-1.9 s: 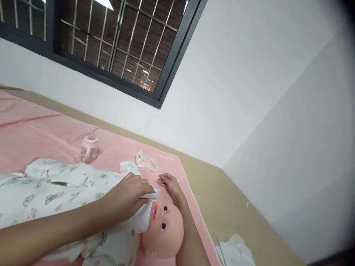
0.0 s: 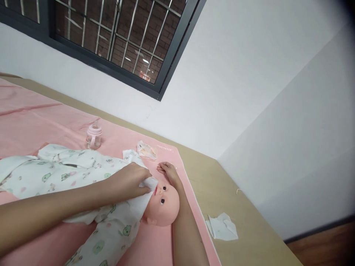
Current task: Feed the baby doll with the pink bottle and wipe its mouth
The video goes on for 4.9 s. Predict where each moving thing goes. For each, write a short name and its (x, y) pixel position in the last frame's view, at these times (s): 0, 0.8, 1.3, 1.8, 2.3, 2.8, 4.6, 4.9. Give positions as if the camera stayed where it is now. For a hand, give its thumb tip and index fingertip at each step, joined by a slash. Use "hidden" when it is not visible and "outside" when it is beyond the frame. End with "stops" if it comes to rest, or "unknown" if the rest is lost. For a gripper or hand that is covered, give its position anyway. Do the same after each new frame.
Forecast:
white tissue: (143, 198) (145, 193) (146, 192) (137, 148) (148, 155) (164, 154) (148, 148) (148, 148)
pink baby bottle: (94, 136) (94, 136) (94, 136) (94, 136) (94, 136) (94, 136) (94, 135) (97, 126)
clear bottle cap: hidden hidden hidden hidden (170, 167) (170, 167) (175, 169) (180, 161)
left hand: (144, 185)/(138, 187) (151, 181)/(154, 187) (148, 180)/(156, 186) (141, 151)/(146, 153) (123, 124)/(130, 121) (89, 109)/(91, 112) (93, 138)/(99, 129) (99, 128)/(101, 118)
right hand: (160, 164)/(159, 165) (160, 164)/(160, 165) (160, 164)/(160, 164) (147, 156)/(145, 146) (159, 147)/(163, 148) (165, 146)/(163, 146) (172, 168)/(177, 163) (177, 158)/(181, 157)

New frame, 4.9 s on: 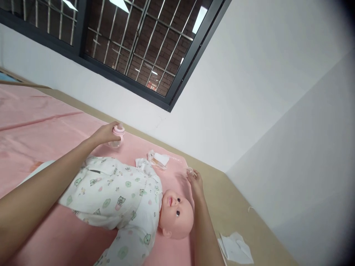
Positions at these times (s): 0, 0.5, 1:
pink baby bottle: (116, 136) (151, 155) (153, 163)
clear bottle cap: (190, 174) (184, 158) (169, 162)
left hand: (119, 138)/(120, 129) (145, 160)/(159, 146) (148, 167)/(163, 152)
right hand: (188, 170)/(191, 169) (182, 163)/(187, 149) (163, 167)/(168, 153)

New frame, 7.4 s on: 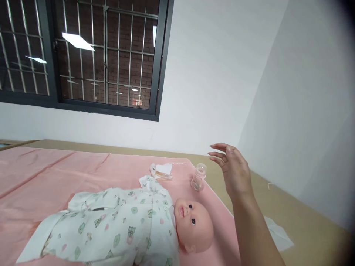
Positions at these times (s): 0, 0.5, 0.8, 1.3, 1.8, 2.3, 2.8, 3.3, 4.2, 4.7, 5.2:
pink baby bottle: (199, 180) (199, 180) (198, 181) (188, 173) (162, 180) (161, 182) (160, 182) (160, 182) (123, 167) (113, 173) (110, 176)
clear bottle cap: (201, 169) (201, 169) (203, 171) (198, 164) (174, 170) (173, 175) (172, 175) (173, 175) (195, 184) hidden hidden
right hand: (227, 146)/(217, 146) (203, 167)/(201, 160) (200, 172)/(201, 164) (194, 163)/(198, 156) (168, 172)/(172, 161) (169, 172)/(168, 163) (168, 172)/(167, 164) (170, 171)/(168, 164) (195, 185)/(196, 178) (193, 181)/(196, 176) (194, 180)/(197, 176)

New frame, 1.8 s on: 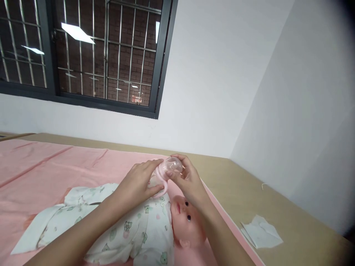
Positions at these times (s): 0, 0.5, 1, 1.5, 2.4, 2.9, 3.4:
pink baby bottle: (160, 176) (159, 178) (159, 178) (159, 178) (122, 163) (111, 169) (108, 171)
clear bottle cap: (174, 166) (173, 171) (171, 171) (172, 171) (191, 182) hidden hidden
left hand: (159, 183)/(164, 162) (156, 185)/(162, 167) (154, 185)/(163, 169) (154, 186)/(163, 174) (127, 164)/(122, 155) (111, 172)/(111, 163) (107, 174)/(108, 164)
right hand: (166, 169)/(171, 158) (167, 169)/(166, 160) (166, 168)/(165, 161) (168, 168)/(166, 161) (192, 183)/(193, 176) (190, 178)/(193, 174) (191, 178)/(194, 174)

